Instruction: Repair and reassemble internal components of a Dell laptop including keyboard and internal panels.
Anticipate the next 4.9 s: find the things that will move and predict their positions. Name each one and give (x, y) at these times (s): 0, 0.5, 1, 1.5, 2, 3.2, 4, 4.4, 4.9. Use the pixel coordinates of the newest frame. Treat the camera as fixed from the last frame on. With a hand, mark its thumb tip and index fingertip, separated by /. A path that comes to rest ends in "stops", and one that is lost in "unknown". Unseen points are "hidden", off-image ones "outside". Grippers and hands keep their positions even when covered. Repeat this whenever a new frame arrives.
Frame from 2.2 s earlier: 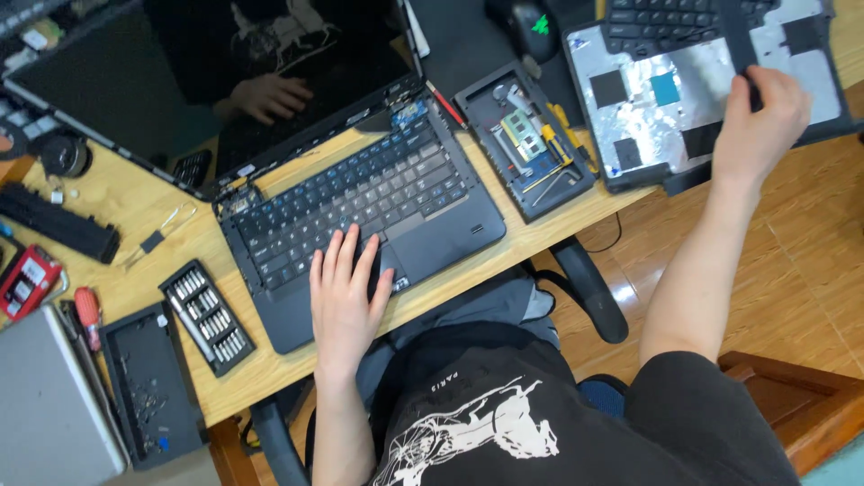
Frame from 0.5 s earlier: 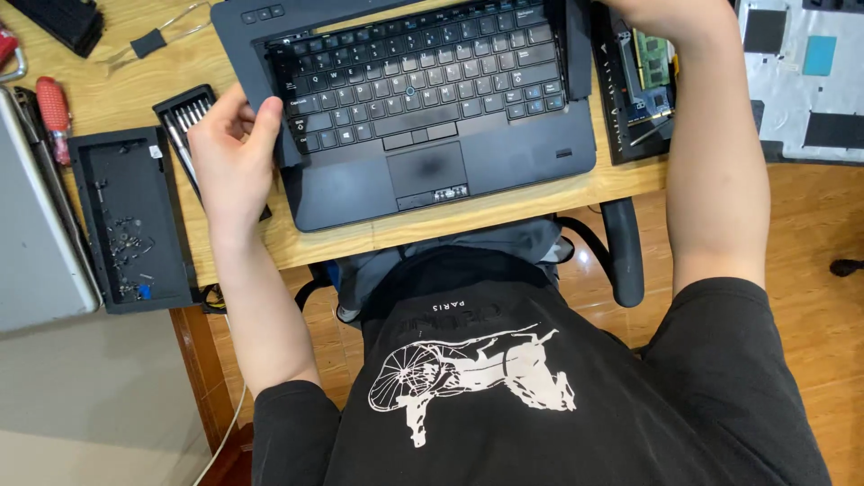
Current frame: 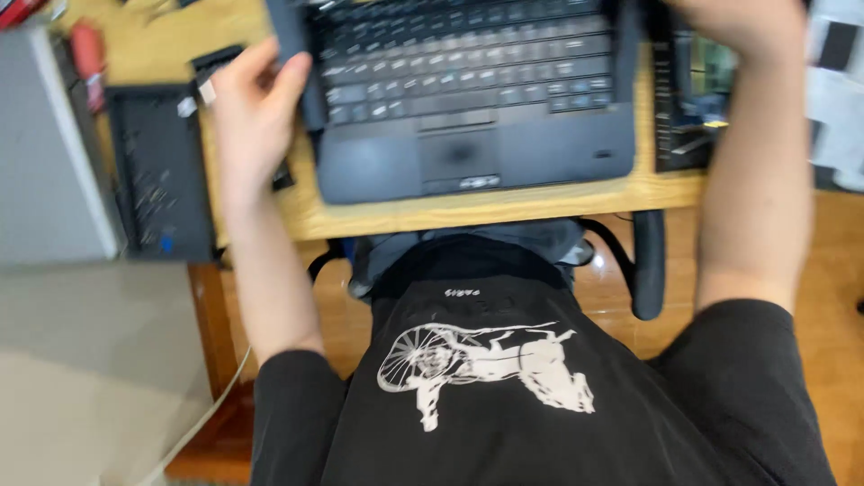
black U-shaped keyboard bezel: (297, 47) (622, 72) (600, 94) (606, 113) (630, 80) outside (380, 47) stops
left hand: (305, 60)/(297, 63) (331, 70)/(309, 80) (331, 81)/(319, 53) (363, 37)/(366, 34) (402, 49)/(416, 2) (540, 122)/(561, 78) (417, 204)/(384, 162) stops

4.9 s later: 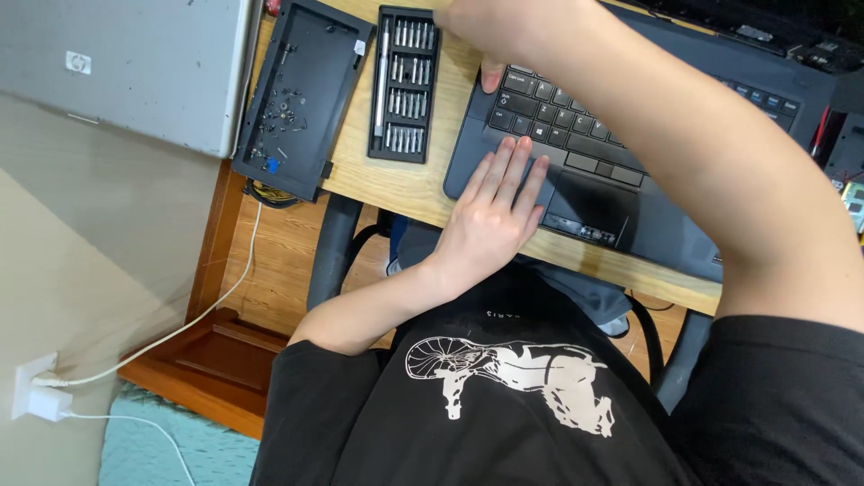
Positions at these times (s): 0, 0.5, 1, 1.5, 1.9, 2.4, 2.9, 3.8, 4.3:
black U-shaped keyboard bezel: (689, 51) (482, 86) (488, 75) (661, 33) stops
left hand: (539, 210)/(540, 157) (542, 207)/(541, 153) (498, 117)/(498, 110) (501, 48)/(458, 62) (502, 40)/(466, 53) (499, 53)/(452, 67) (511, 58)/(462, 69) (526, 84)/(530, 37) (582, 155)/(607, 123)
right hand: (486, 75)/(502, 29) (487, 86)/(474, 58) (495, 103)/(488, 62) (740, 149)/(742, 136) (767, 146)/(774, 129) (763, 169)/(803, 154) (773, 172)/(808, 190) (786, 151)/(795, 136) outside

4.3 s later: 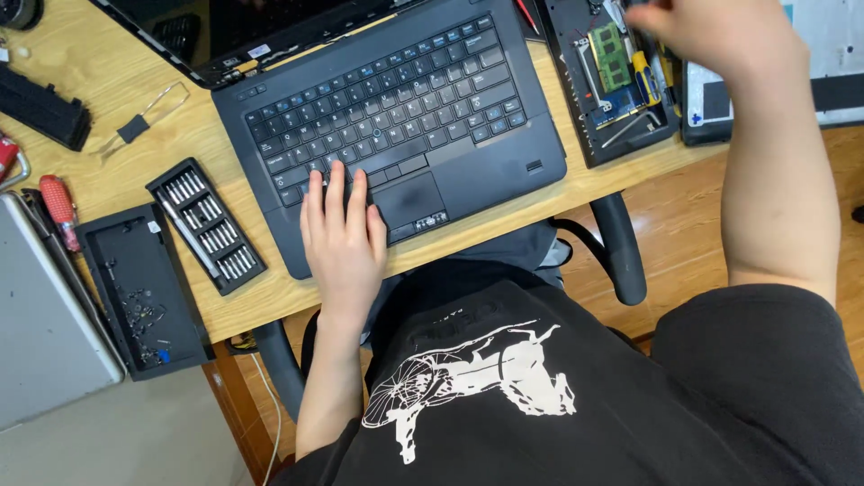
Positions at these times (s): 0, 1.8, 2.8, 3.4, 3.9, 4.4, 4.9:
yellow and blue screwdriver: (644, 74) (176, 147) (324, 56) (508, 35) (518, 73) (530, 87) (534, 99)
left hand: (369, 207)/(359, 173) (358, 216)/(326, 184) (366, 215)/(336, 184) (369, 218)/(345, 185) (373, 219)/(350, 185) (516, 214)/(530, 173) (518, 198)/(526, 167)
right hand: (633, 17)/(648, 9) (190, 138)/(190, 135) (347, 37)/(355, 29) (537, 22)/(527, 22) (527, 72)/(528, 69) (536, 88)/(543, 79) (535, 107)/(541, 103)

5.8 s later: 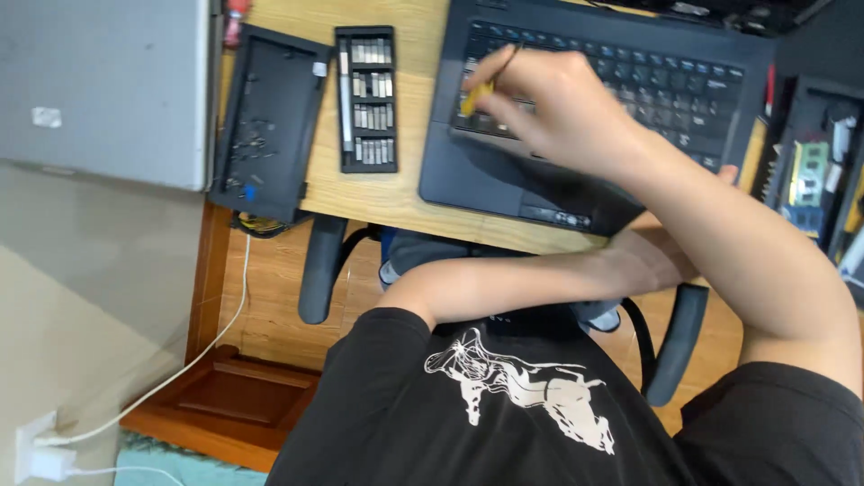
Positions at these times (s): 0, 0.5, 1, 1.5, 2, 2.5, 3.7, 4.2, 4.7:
yellow and blue screwdriver: (481, 92) (452, 49) (586, 35) (470, 21) (445, 22) (688, 79) (835, 182) hidden hidden
left hand: (704, 244)/(748, 207) (711, 253)/(711, 249) (445, 87)/(415, 56) (446, 79)/(430, 72) (444, 77)/(424, 70) (454, 83)/(425, 62) (545, 155)/(555, 120) (595, 222)/(621, 169) (588, 224)/(609, 172)
right hand: (482, 99)/(475, 83) (450, 54)/(453, 41) (583, 30)/(586, 17) (461, 21)/(461, 14) (436, 33)/(433, 28) (692, 40)/(694, 51) (839, 164)/(847, 166) outside outside

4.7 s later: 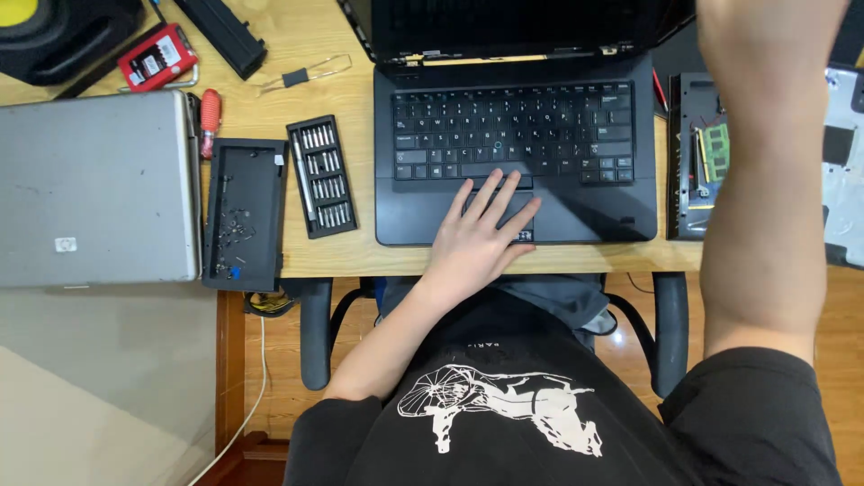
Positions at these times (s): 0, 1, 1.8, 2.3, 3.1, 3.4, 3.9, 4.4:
black Dell laptop: (513, 132) (513, 132) (500, 142) (499, 141) (544, 127) (403, 119) (438, 166) (482, 191)
left hand: (532, 250)/(536, 200) (507, 249)/(515, 216) (516, 245)/(533, 203) (516, 249)/(526, 210) (467, 257)/(461, 169) (442, 219)/(426, 225) (413, 243)/(398, 206) (459, 283)/(465, 255)
right hand: outside/(727, 5) (588, 257)/(590, 245) (621, 227)/(651, 180) (616, 196)/(648, 156) (609, 267)/(638, 194) (557, 201)/(563, 160) (577, 214)/(591, 168) (616, 192)/(621, 147)

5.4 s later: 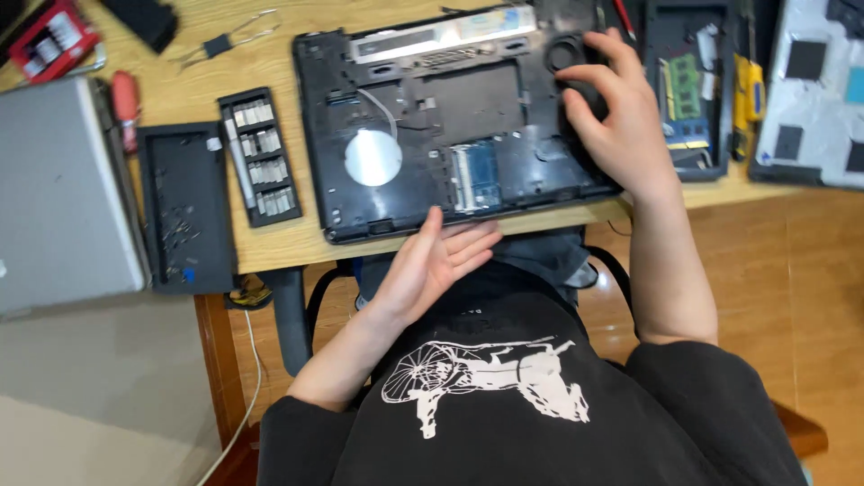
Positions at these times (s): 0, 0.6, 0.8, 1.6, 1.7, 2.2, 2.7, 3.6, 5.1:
small wireless card: (707, 46) (707, 46) (707, 46) (707, 46) (707, 46) (707, 46) (707, 46) (708, 95) (444, 67)
left hand: (430, 208)/(481, 218) (495, 223)/(505, 176) (486, 225)/(497, 183) (322, 161)/(327, 130) (318, 135)/(321, 105) (358, 109)/(359, 99) (410, 112)/(403, 109) (401, 144)/(412, 126) (393, 96)/(397, 65)
right hand: (566, 98)/(562, 79) (653, 103)/(679, 74) (660, 106)/(674, 80) (556, 163)/(556, 160) (556, 162)/(554, 159) (701, 125)/(699, 117) (693, 113)/(692, 89) (697, 121)/(726, 103) (450, 88)/(437, 46)

